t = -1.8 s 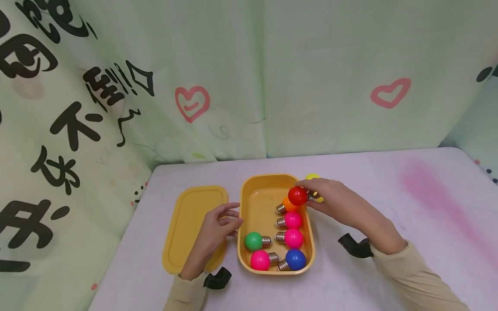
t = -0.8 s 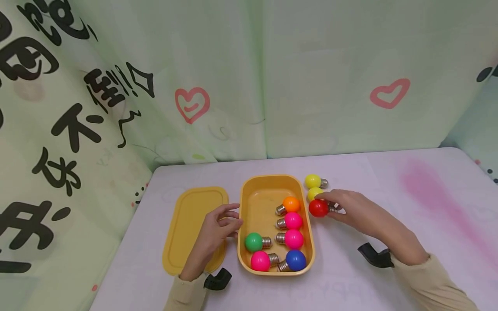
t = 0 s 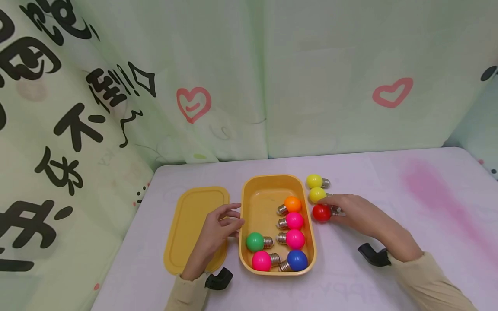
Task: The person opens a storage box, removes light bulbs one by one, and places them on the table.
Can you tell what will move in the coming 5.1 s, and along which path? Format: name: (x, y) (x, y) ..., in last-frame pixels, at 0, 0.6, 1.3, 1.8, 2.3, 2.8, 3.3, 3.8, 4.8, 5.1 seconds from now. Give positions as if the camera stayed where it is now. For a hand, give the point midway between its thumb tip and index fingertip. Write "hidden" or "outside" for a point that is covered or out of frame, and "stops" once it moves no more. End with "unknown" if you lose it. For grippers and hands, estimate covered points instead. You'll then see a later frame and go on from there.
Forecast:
green light bulb: (258, 242) (258, 242) (258, 242) (258, 242) (258, 242) (258, 242) (255, 242) (255, 242) (276, 228) (287, 225)
right hand: (327, 214) (328, 211) (316, 203) (293, 209) (274, 220) (261, 233) (258, 239) (258, 242) (279, 231) (290, 227)

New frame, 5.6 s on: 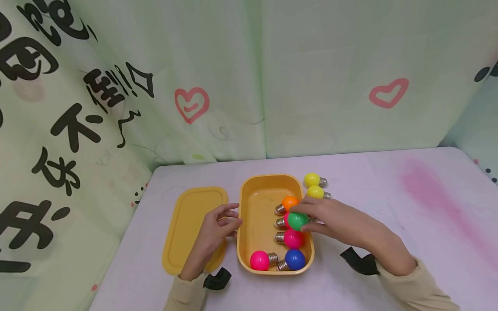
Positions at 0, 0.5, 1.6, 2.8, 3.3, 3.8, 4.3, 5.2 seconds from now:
green light bulb: (299, 220) (311, 218) (325, 226) stops
right hand: (302, 224) (312, 222) (324, 231) (326, 226) (320, 224) (305, 230) (287, 241) (270, 257)

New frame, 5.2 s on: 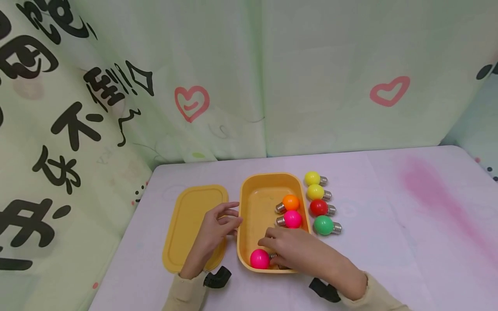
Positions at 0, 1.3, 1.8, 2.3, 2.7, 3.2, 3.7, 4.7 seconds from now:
large pink light bulb: (261, 259) (260, 259) (263, 251) (275, 247) (287, 242) (303, 237) (318, 236) (330, 245)
right hand: (270, 256) (267, 256) (270, 251) (284, 246) (295, 243) (311, 238) (325, 239) (335, 249)

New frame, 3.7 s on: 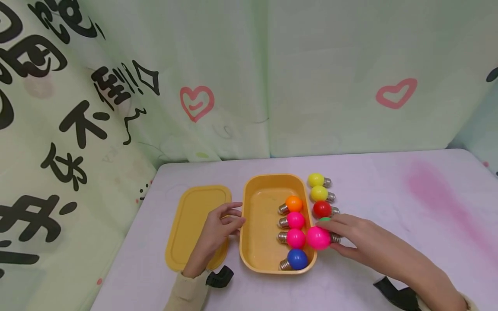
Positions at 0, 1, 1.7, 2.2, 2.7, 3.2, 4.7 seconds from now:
large pink light bulb: (321, 238) (333, 247) stops
right hand: (328, 241) (338, 251) (339, 246) (333, 236) (320, 222) (304, 208) (293, 203)

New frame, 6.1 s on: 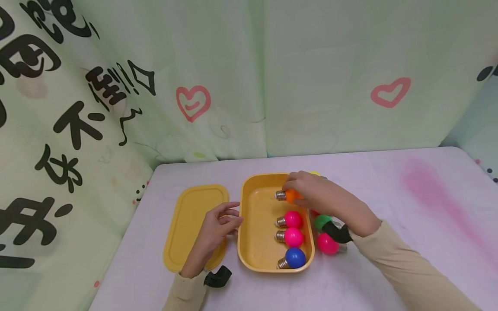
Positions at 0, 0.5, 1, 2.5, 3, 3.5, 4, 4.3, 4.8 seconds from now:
orange light bulb: (290, 195) (305, 190) (321, 186) (342, 184) stops
right hand: (295, 199) (308, 196) (323, 193) (345, 188) (343, 186) (339, 186) (322, 191) (312, 196) (300, 208)

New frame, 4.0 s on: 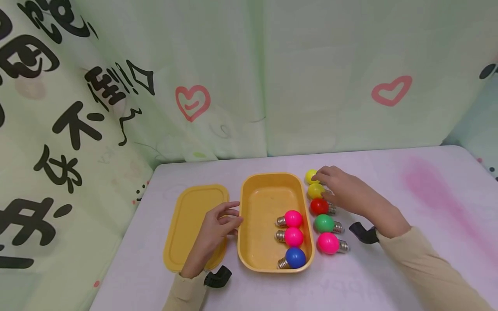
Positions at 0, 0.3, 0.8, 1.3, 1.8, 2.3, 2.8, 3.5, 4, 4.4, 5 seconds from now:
small pink light bulb: (291, 219) (291, 219) (291, 219) (291, 219) (288, 220) (287, 219) (286, 217) (295, 206) (311, 203) (323, 201) (337, 199)
right hand: (322, 191) (312, 196) (301, 208) (294, 215) (291, 217) (293, 218) (293, 219) (301, 212) (315, 209) (326, 209) (339, 204)

